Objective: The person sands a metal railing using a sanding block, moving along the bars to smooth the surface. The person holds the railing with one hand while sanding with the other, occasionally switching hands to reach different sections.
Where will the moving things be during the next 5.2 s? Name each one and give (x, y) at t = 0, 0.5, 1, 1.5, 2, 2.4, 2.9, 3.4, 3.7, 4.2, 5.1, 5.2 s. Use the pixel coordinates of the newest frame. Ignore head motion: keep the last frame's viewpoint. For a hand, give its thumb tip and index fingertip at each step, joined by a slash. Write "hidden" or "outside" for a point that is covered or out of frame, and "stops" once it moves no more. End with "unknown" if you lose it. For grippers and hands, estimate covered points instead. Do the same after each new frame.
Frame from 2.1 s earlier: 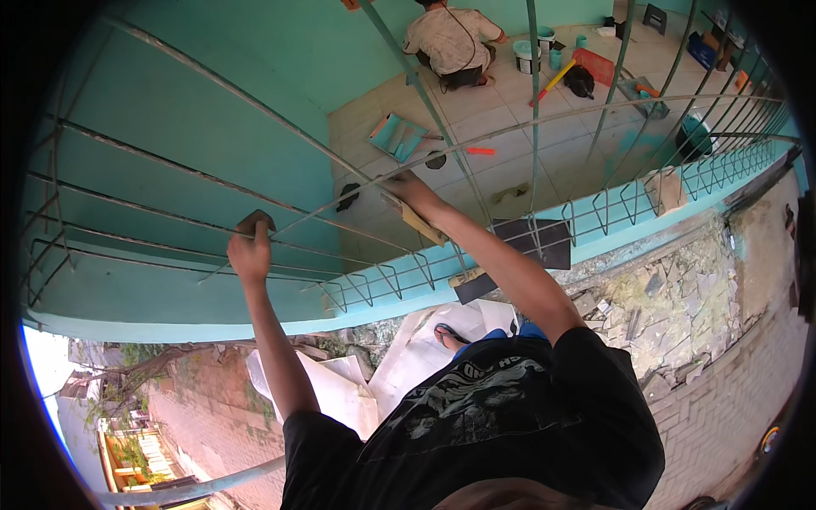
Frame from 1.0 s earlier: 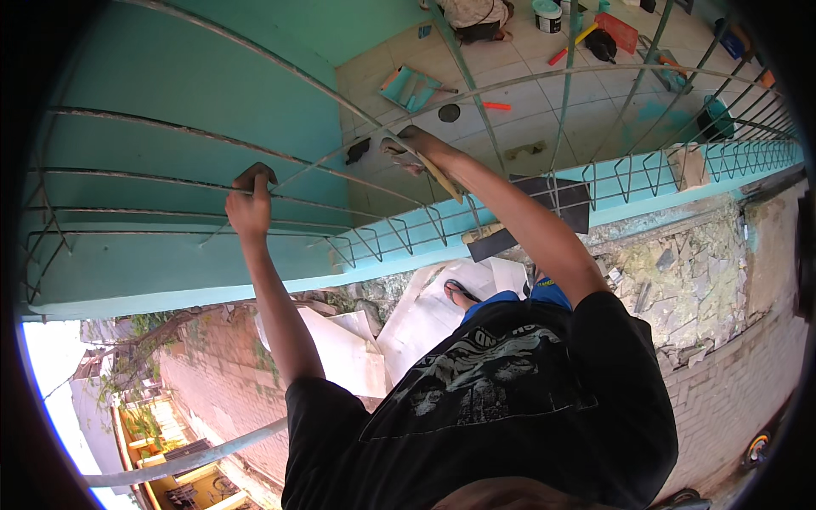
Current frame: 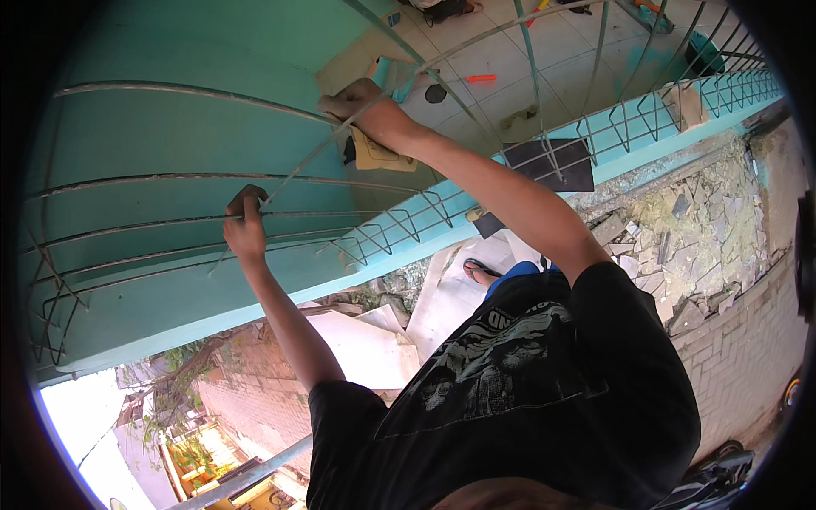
folded sandpaper sheet, black with tan backing: (377, 150) (379, 154) (377, 156) (377, 153) (351, 144) (380, 151) (399, 159) (411, 165) (394, 158) (368, 149) (514, 220) (518, 218)
right hand: (328, 103)/(348, 126) (337, 111)/(343, 123) (345, 107)/(351, 128) (337, 114)/(351, 132) (357, 92)/(366, 112) (375, 105)/(383, 125) (377, 110)/(388, 133) (388, 118)/(398, 143) (379, 112)/(384, 133) (335, 102)/(346, 125) (514, 173)/(509, 183) (530, 176)/(520, 182)

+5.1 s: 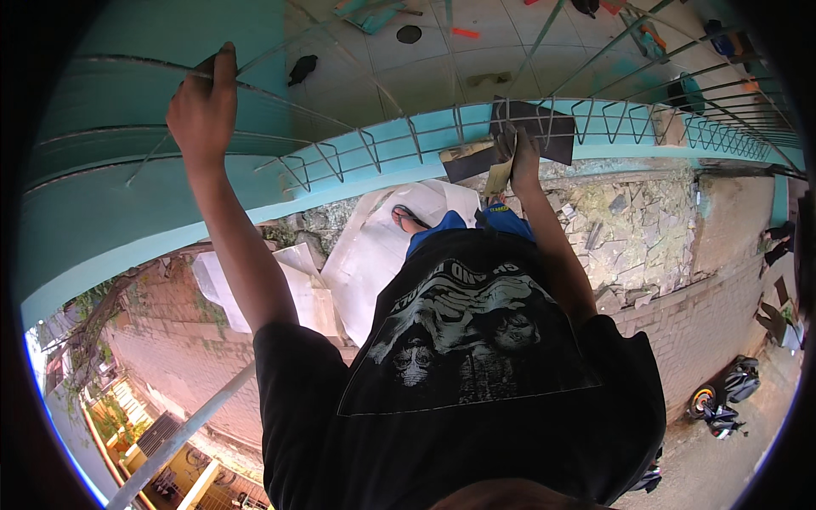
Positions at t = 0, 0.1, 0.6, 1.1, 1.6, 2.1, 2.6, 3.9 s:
folded sandpaper sheet, black with tan backing: (501, 168) (503, 168) (502, 149) (429, 144) (426, 105) (401, 79) (420, 37) (445, 54)
left hand: (230, 52)/(229, 73) (235, 52)/(229, 79) (250, 54)/(218, 54) (427, 177)/(435, 137) (416, 105)/(426, 107) (400, 81)/(399, 81) (449, 60)/(399, 49) (445, 58)/(443, 62)
right hand: (514, 123)/(505, 132) (528, 131)/(515, 134) (551, 147)/(524, 129) (452, 144)/(437, 152) (492, 134)/(476, 125) (647, 114)/(627, 119) (679, 39)/(702, 25) (648, 32)/(696, 15)

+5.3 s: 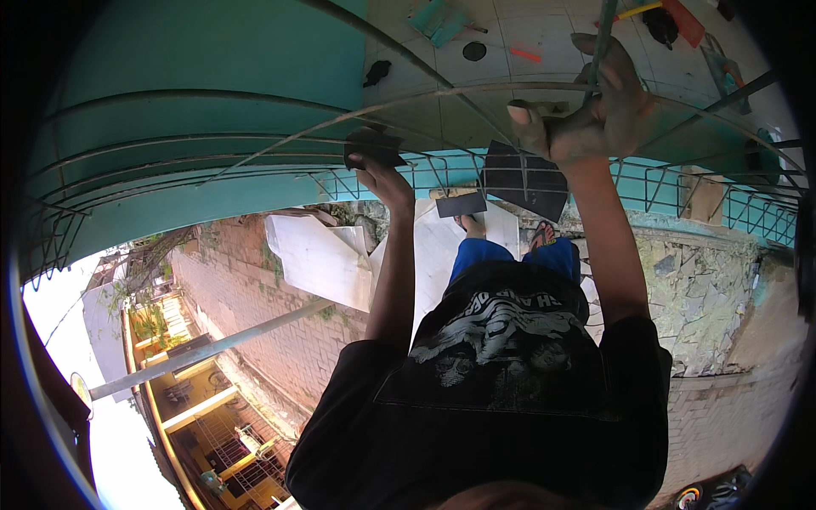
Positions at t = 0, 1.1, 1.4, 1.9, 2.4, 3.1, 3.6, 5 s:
folded sandpaper sheet, black with tan backing: (374, 149) (361, 141) (339, 138) (365, 145) (332, 138) (368, 145) (331, 139) (375, 152)
left hand: (359, 158)/(357, 142) (367, 143)/(355, 127) (345, 142)/(326, 128) (369, 150)/(350, 126) (354, 152)/(302, 132) (386, 157)/(341, 134) (354, 148)/(314, 121) (371, 160)/(370, 138)
right hand: (490, 101)/(567, 40) (511, 104)/(590, 62) (512, 108)/(589, 61) (510, 109)/(585, 59) (526, 111)/(606, 67) (516, 115)/(585, 60) (514, 103)/(597, 56) (503, 97)/(583, 57)

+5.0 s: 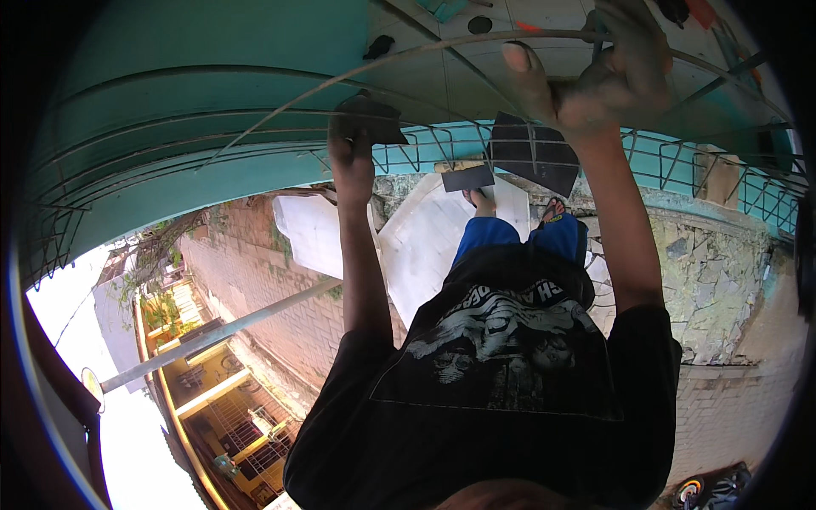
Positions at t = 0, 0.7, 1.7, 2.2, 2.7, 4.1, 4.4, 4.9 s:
folded sandpaper sheet, black with tan backing: (372, 122) (401, 129) (399, 134) (410, 132) (365, 130) (403, 134) (374, 129) (378, 127)
left hand: (369, 132)/(366, 108) (408, 133)/(409, 118) (410, 135)/(409, 120) (423, 138)/(418, 129) (377, 130)/(384, 118) (411, 132)/(411, 121) (390, 132)/(389, 119) (390, 127)/(389, 120)
right hand: (500, 50)/(588, 3) (491, 48)/(558, 19) (495, 41)/(569, 21) (509, 44)/(578, 16) (516, 41)/(589, 12) (493, 44)/(553, 15) stops

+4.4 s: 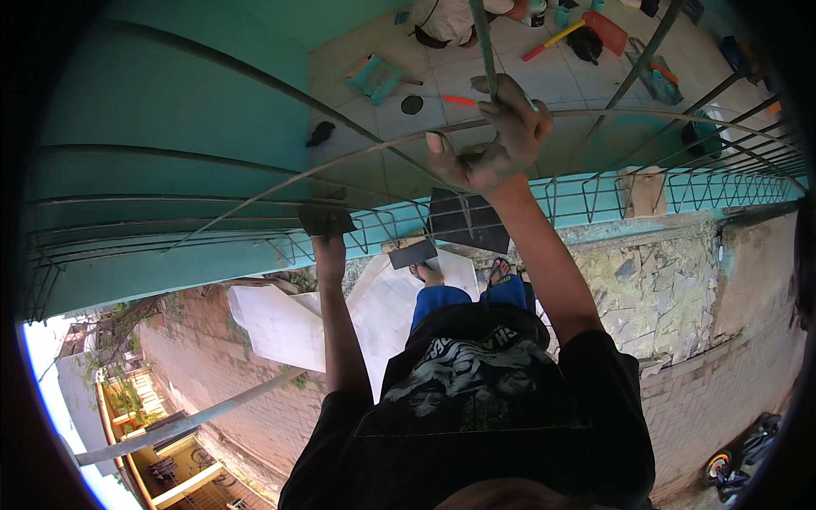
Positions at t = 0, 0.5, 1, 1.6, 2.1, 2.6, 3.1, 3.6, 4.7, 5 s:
folded sandpaper sheet, black with tan backing: (325, 218) (328, 216) (355, 220) (333, 221) (320, 215) (337, 220) (336, 219) (307, 213) (329, 218) (327, 215)
left hand: (339, 219)/(337, 207) (339, 215)/(337, 209) (363, 220)/(358, 209) (339, 217)/(336, 201) (333, 214)/(337, 201) (347, 219)/(349, 210) (345, 216)/(343, 209) (320, 211)/(316, 194) (332, 213)/(327, 194) (330, 214)/(330, 196)
right hand: (419, 140)/(465, 103) (421, 138)/(465, 107) (418, 138)/(463, 104) (421, 139)/(464, 104) (442, 123)/(494, 92) (416, 136)/(474, 105) (417, 139)/(461, 103) (419, 136)/(464, 105) (414, 133)/(461, 97) (419, 134)/(471, 108)

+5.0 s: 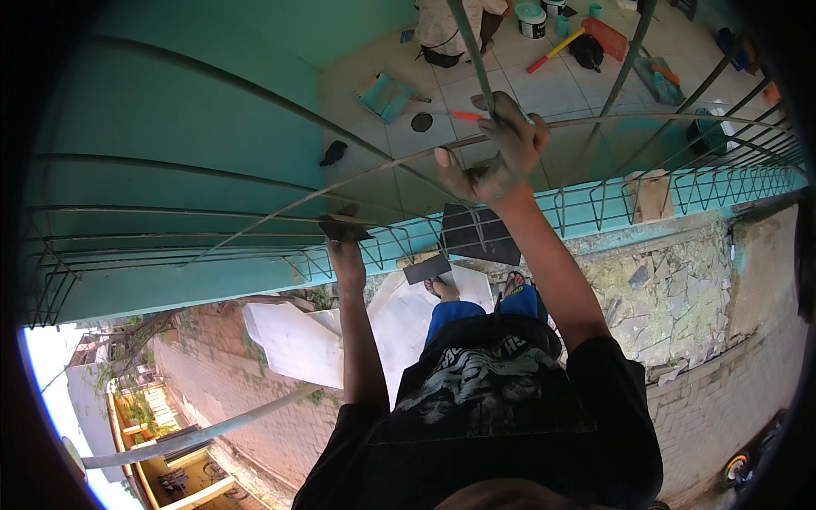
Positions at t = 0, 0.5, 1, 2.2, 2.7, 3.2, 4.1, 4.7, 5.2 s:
folded sandpaper sheet, black with tan backing: (344, 228) (356, 231) (322, 230) (342, 228) (321, 225) (313, 223) (346, 228) (306, 223) (342, 230)
left hand: (347, 228)/(347, 211) (358, 233)/(352, 214) (328, 235)/(328, 214) (338, 228)/(339, 211) (320, 226)/(320, 207) (318, 229)/(322, 213) (336, 224)/(340, 209) (303, 234)/(310, 218) (335, 237)/(344, 230)

